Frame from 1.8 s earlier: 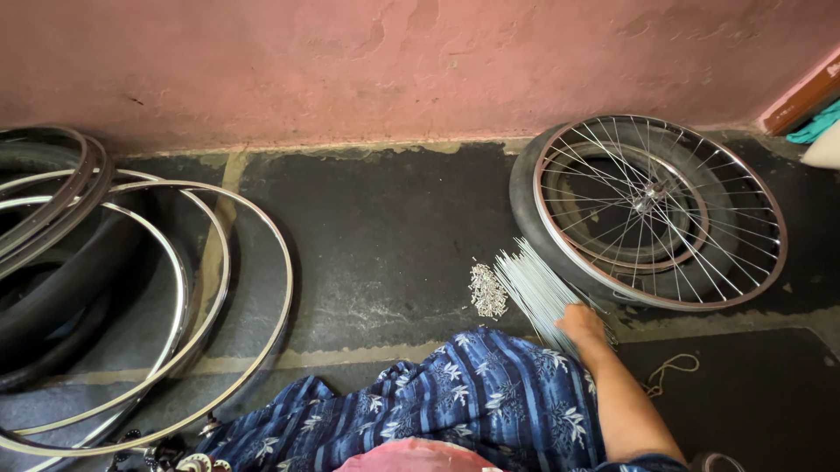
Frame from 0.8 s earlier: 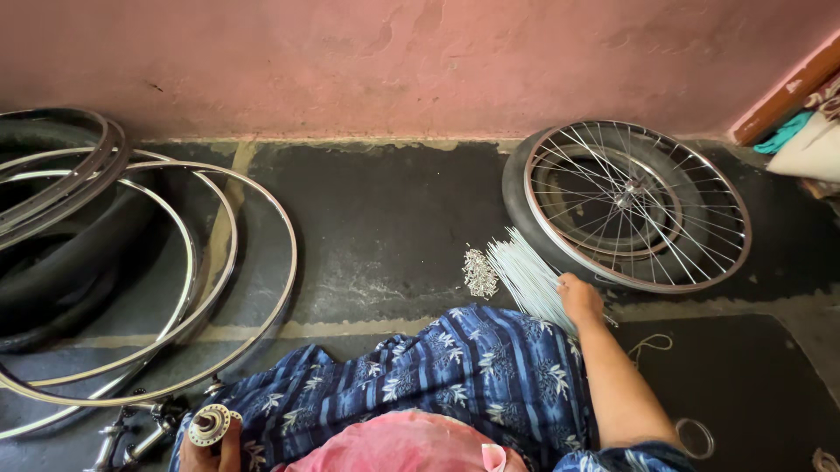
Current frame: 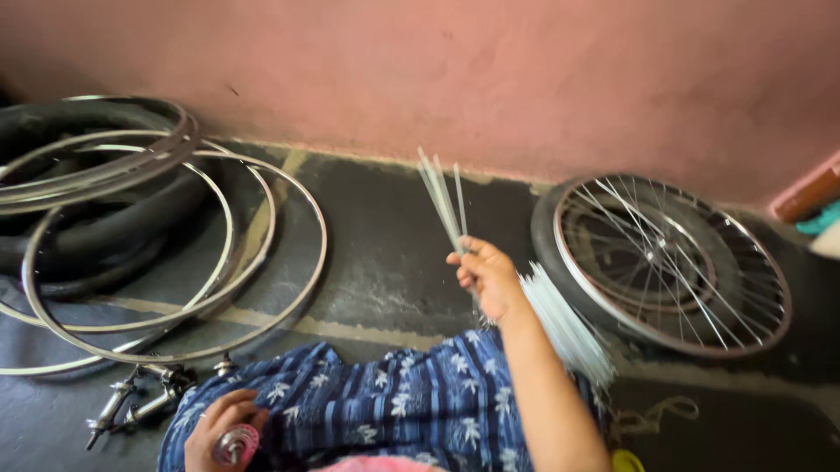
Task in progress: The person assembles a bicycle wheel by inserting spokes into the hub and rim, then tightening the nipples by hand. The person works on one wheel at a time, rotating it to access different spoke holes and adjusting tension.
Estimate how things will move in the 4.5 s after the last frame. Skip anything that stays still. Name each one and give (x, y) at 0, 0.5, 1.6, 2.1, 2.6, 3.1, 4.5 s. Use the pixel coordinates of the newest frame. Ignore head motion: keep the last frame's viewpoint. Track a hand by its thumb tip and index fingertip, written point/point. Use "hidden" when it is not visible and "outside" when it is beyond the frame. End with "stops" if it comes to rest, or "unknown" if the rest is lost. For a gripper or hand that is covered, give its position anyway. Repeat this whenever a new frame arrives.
silver bicycle wheel hub: (235, 446) (370, 316) (419, 332) (381, 325) (386, 313) (396, 294) (398, 294)
small bunch of spokes: (451, 229) (411, 287) (444, 264) (454, 257) (452, 256) (567, 306) (500, 327)
left hand: (269, 410)/(259, 403) (363, 307)/(383, 279) (433, 341)/(441, 334) (396, 322)/(391, 313) (405, 321)/(397, 306) (411, 304)/(406, 275) (412, 301)/(402, 280)
right hand: (466, 258)/(459, 245) (430, 297)/(418, 289) (428, 303)/(421, 300) (436, 282)/(440, 277) (438, 272)/(440, 270) (507, 293)/(522, 288) (469, 312)/(480, 307)

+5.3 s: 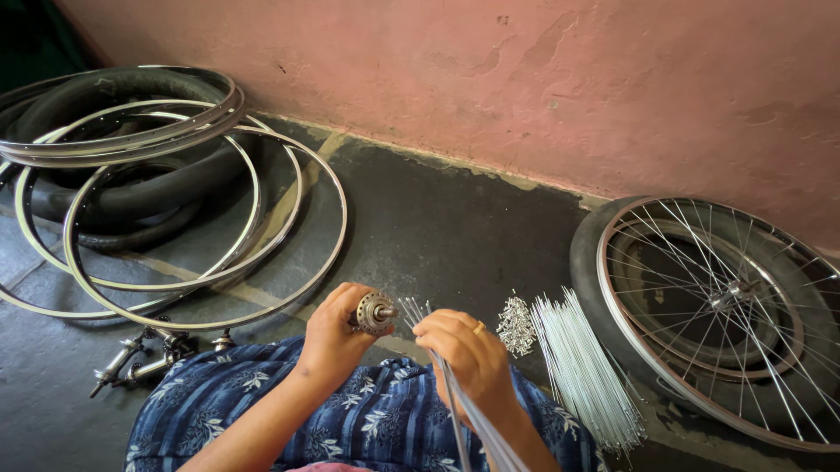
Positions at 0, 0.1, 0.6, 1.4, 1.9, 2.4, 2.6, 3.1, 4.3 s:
silver bicycle wheel hub: (374, 312) (377, 316) (386, 323) (358, 310) (358, 304) (357, 319) (360, 320) (363, 322) (381, 325)
small bunch of spokes: (459, 400) (483, 366) (414, 365) (493, 260) (564, 319) (491, 388) (488, 394) (483, 397) (435, 391)
single metal spoke: hidden hidden hidden (393, 341) (302, 262) (196, 254) (196, 253) (199, 247) (239, 232)
left hand: (389, 329)/(379, 303) (392, 333)/(382, 307) (397, 341)/(393, 314) (364, 302)/(363, 300) (378, 318)/(387, 292) (384, 327)/(378, 298) (387, 326)/(381, 301) (384, 325)/(381, 305) (386, 331)/(389, 311)
right hand: (424, 345)/(427, 338) (428, 329)/(433, 326) (417, 334)/(412, 319) (469, 273)/(474, 269) (483, 300)/(491, 294) (467, 380)/(487, 376) (462, 379)/(479, 374) (448, 379)/(457, 370) (421, 349)/(417, 334)

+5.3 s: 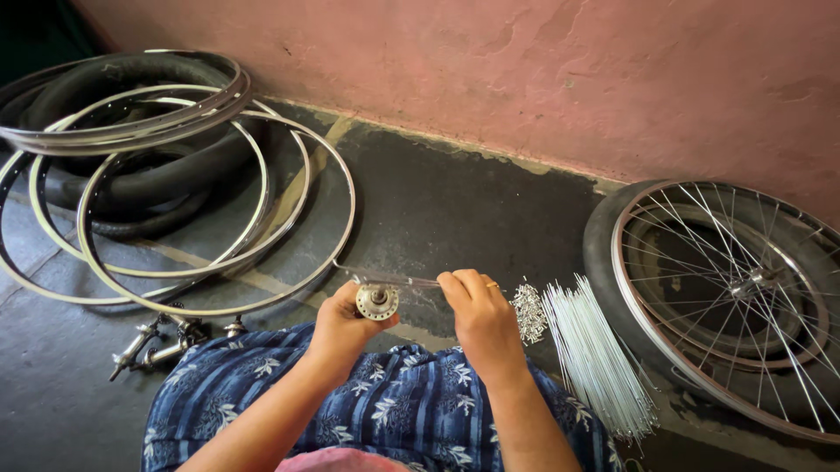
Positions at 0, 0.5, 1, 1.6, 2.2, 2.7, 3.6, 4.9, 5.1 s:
silver bicycle wheel hub: (377, 300) (381, 302) (368, 302) (343, 296) (281, 292) (307, 293) (311, 278) (316, 290) (324, 294)
small bunch of spokes: (404, 281) (415, 261) (413, 260) (446, 253) (448, 305) (444, 302) (443, 300) (440, 292) (440, 292)
single metal spoke: hidden hidden hidden hidden hidden hidden (184, 237) (214, 271) (213, 274)
single metal spoke: hidden (399, 275) (388, 274) (379, 277) (363, 295) (350, 308) (243, 221) (248, 250) (238, 252)
single metal spoke: hidden hidden hidden hidden hidden hidden hidden (315, 324) (309, 280)
left hand: (396, 320)/(391, 298) (398, 320)/(393, 299) (394, 308)/(380, 301) (376, 300)/(355, 293) (324, 292)/(302, 284) (322, 286)/(320, 290) (338, 282)/(324, 246) (328, 287)/(319, 259) (332, 293)/(326, 262)
right hand: (454, 295)/(444, 278) (469, 284)/(458, 267) (457, 287)/(448, 272) (474, 277)/(468, 274) (450, 294)/(445, 295) (435, 310)/(425, 307) (426, 312)/(421, 309) (317, 382)/(315, 379) (331, 323)/(321, 309)

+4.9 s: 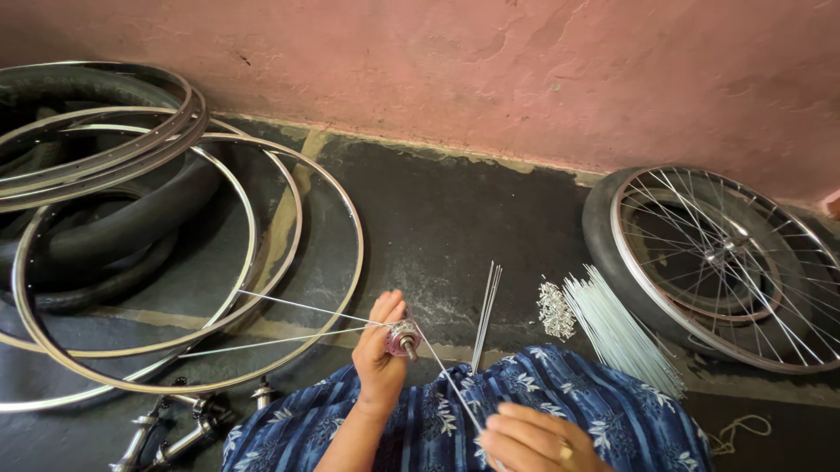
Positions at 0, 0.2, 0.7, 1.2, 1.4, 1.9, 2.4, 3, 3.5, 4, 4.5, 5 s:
silver bicycle wheel hub: (402, 338) (410, 341) (410, 341) (402, 332) (388, 325) (355, 315) (363, 309) (397, 293) (467, 309) (489, 304) (509, 313) (487, 303)
single metal spoke: (278, 341) (276, 345) (284, 344) (297, 326) (283, 322) (246, 334) (251, 322) (237, 289) (250, 293) (272, 282) (287, 279) (316, 274)
single metal spoke: (312, 308) (299, 312) (315, 320) (319, 313) (304, 308) (269, 319) (272, 311) (271, 281) (292, 270) (320, 260) (340, 259) (344, 267)
single metal spoke: (453, 384) (426, 335) (425, 346) (424, 354) (415, 348) (383, 350) (388, 345) (423, 350) hidden hidden hidden hidden
single metal spoke: hidden hidden hidden hidden (466, 305) (550, 292) (485, 290) (612, 380) (614, 420) (686, 422) (737, 456) (569, 269)
left hand: (409, 332)/(402, 305) (414, 337)/(408, 306) (415, 340)/(411, 311) (410, 333)/(398, 301) (398, 325)/(384, 294) (364, 310)/(344, 283) (370, 311)/(352, 279) (403, 304)/(391, 252) (461, 312)/(471, 253) (481, 305)/(493, 251) (495, 313)/(518, 258) (476, 320)/(491, 259)
right hand: (480, 450)/(488, 449) (465, 378)/(459, 367) (474, 348)/(487, 352) (473, 337)/(474, 344) (482, 363)/(484, 370) (454, 342)/(445, 339) (399, 306)/(395, 301) (625, 411)/(615, 381) outside outside outside (604, 286)/(599, 250)

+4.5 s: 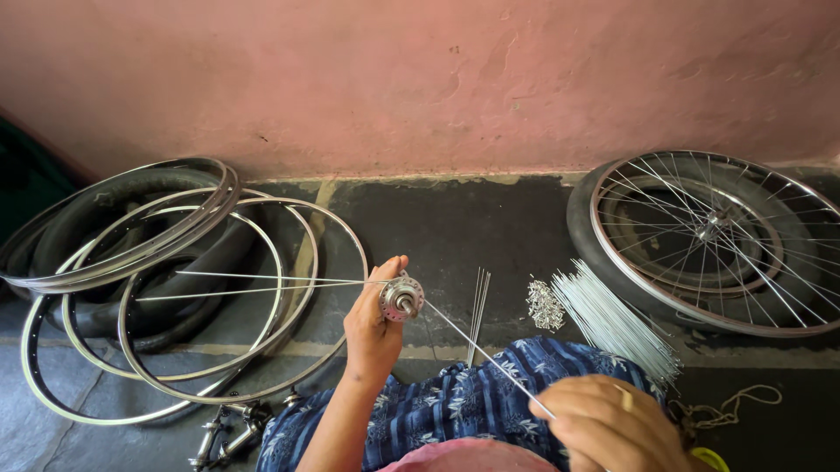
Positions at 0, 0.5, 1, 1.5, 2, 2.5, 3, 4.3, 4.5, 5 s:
silver bicycle wheel hub: (402, 299) (404, 296) (393, 282) (385, 289) (389, 293) (384, 299) (386, 290) (421, 310) stops
single metal spoke: (243, 291) (276, 290) (272, 298) hidden hidden hidden hidden hidden hidden hidden
single metal spoke: (276, 277) (295, 283) (303, 287) hidden hidden hidden hidden hidden hidden hidden
single metal spoke: (492, 361) (428, 263) hidden hidden hidden hidden hidden hidden hidden hidden
single metal spoke: hidden hidden hidden hidden hidden hidden hidden (595, 354) (591, 351) (583, 336)
left hand: (398, 301)/(396, 261) (401, 310)/(400, 264) (403, 299)/(388, 264) (400, 300)/(392, 274) (402, 303)/(393, 275) (398, 307)/(389, 280) (401, 302)/(390, 273) (422, 324)/(422, 286) stops
right hand: (547, 431)/(558, 412) (450, 270)/(449, 247) (470, 345)/(481, 343) (463, 338)/(468, 346) (480, 331)/(486, 330) (472, 330)/(473, 329) (469, 331)/(465, 329) (583, 343)/(587, 336) (576, 341)/(578, 335) (562, 326)/(569, 319)

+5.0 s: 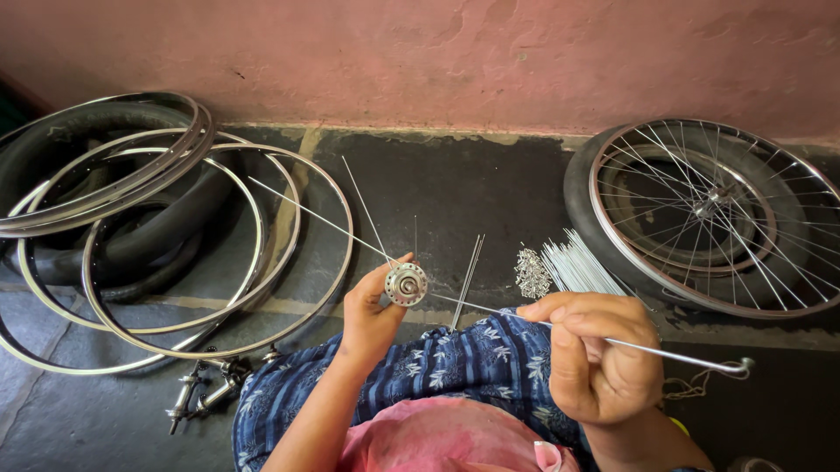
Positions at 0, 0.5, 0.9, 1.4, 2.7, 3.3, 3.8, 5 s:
silver bicycle wheel hub: (406, 285) (412, 285) (396, 268) (359, 256) (373, 264) (378, 281) (379, 282) (395, 273)
single metal spoke: (584, 334) (469, 252) (446, 212) hidden hidden hidden hidden hidden
single metal spoke: hidden hidden hidden hidden (532, 276) (563, 378) (561, 383) (427, 233)
left hand: (404, 300)/(409, 258) (403, 304)/(415, 260) (391, 293)/(393, 253) (368, 272)/(355, 238) (386, 282)/(378, 254) (379, 294)/(376, 257) (379, 296)/(375, 254) (379, 309)/(393, 254)
right hand: (561, 320)/(571, 315) (451, 267)/(448, 256) (440, 252)/(436, 245) (462, 298)/(469, 296) (575, 315)/(563, 303) (650, 421)/(643, 395) (632, 414)/(630, 392) (413, 230)/(415, 242)

